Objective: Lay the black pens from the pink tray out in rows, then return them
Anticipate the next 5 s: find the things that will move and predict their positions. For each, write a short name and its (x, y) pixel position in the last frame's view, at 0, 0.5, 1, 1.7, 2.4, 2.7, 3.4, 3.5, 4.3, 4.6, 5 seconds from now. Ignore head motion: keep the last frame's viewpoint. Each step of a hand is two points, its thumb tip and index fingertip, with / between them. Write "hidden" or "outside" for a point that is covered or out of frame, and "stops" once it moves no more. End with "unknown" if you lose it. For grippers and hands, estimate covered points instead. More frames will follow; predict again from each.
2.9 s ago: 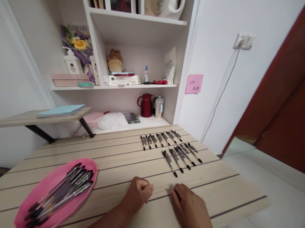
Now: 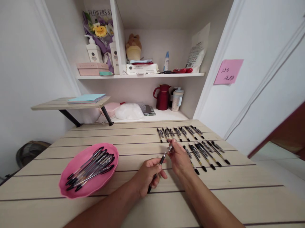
clear and black pen cap: (170, 148) (173, 153) (168, 157) (175, 152) (178, 154) stops
left hand: (162, 165)/(166, 163) (159, 161)/(161, 157) (159, 161)/(162, 158) (160, 162)/(162, 159) (161, 163)/(163, 161) (161, 162)/(164, 163) (161, 161)/(165, 168) stops
right hand: (173, 140)/(169, 141) (172, 157)/(171, 156) (170, 160)/(171, 159) (179, 156)/(180, 156) (175, 161)/(175, 167) (168, 165)/(168, 173) (165, 153)/(163, 159) (163, 155)/(165, 163) (165, 155)/(164, 158) (166, 156)/(163, 156) (178, 148)/(176, 146)

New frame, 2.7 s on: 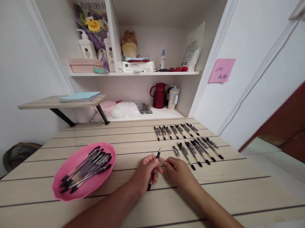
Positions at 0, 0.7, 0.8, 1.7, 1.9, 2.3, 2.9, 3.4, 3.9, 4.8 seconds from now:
left hand: (159, 160)/(162, 161) (159, 159)/(162, 166) (160, 160)/(162, 167) stops
right hand: (166, 162)/(165, 170) (162, 151)/(161, 157) (161, 153)/(163, 160) (162, 153)/(161, 156) (163, 153)/(161, 154) (175, 145)/(173, 143) (184, 162)/(186, 167) (182, 165)/(182, 170) (184, 164)/(183, 168) (179, 157)/(184, 161)

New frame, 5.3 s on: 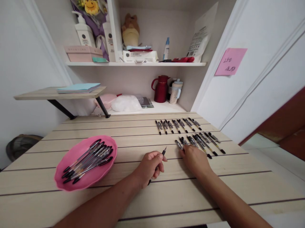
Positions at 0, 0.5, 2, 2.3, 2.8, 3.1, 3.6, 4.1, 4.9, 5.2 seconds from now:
black pen with clear barrel: (157, 167) (158, 167) (180, 152) stops
left hand: (163, 155)/(165, 161) (163, 155)/(165, 161) (159, 151)/(164, 152) (160, 151)/(164, 152) (169, 161)/(171, 161) (172, 167)/(175, 167) (172, 165)/(174, 165) (172, 166)/(173, 165) stops
right hand: (182, 150)/(184, 154) (183, 149)/(185, 153) (184, 158)/(185, 162) (184, 158)/(186, 162) (171, 179)/(173, 186) (174, 178)/(173, 185) (196, 157)/(200, 161) (193, 157)/(196, 160) (185, 158)/(188, 162) (186, 158)/(188, 162)

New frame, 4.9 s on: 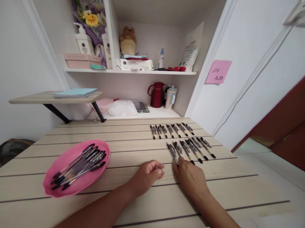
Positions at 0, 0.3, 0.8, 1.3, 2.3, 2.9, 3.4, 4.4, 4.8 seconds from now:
right hand: (177, 163)/(180, 167) (178, 163)/(180, 167) (175, 168)/(177, 174) (171, 180)/(171, 187) (196, 156)/(196, 161) (198, 164)/(195, 165) (187, 165)/(189, 168) (180, 167)/(181, 171) (179, 165)/(180, 169)

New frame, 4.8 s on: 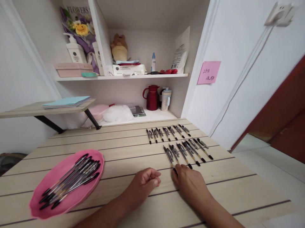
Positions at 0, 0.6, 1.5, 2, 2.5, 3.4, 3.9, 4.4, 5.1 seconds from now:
black pen with clear barrel: hidden hidden hidden hidden hidden hidden hidden (72, 167) (158, 177)
clear and black pen cap: hidden hidden hidden hidden hidden hidden hidden (80, 157) (162, 162)
right hand: (176, 170)/(178, 175) (194, 165)/(197, 171) (191, 167)/(194, 169) (192, 167)/(194, 169) (201, 176)/(206, 184) unknown

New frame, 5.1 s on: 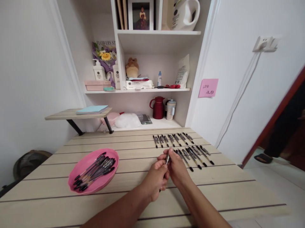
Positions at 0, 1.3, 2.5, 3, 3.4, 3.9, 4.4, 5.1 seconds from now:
black pen with clear barrel: (164, 170) (163, 178) (160, 178) (159, 176) (159, 176) (160, 181) (158, 174) (160, 172)
clear and black pen cap: (168, 158) (177, 152) (173, 160) (172, 160) (172, 167) (180, 158) (193, 157) (185, 153)
left hand: (169, 163)/(169, 167) (167, 169)/(170, 167) (164, 165)/(165, 171) (163, 165)/(165, 172) (163, 164)/(165, 171) (166, 167)/(169, 176) (161, 166)/(163, 164) (162, 163)/(161, 164)
right hand: (172, 149)/(164, 152) (179, 146)/(178, 147) (166, 157)/(165, 159) (165, 158)/(165, 161) (168, 155)/(165, 157) (173, 155)/(173, 157) (184, 153)/(187, 156) (176, 153)/(178, 155)

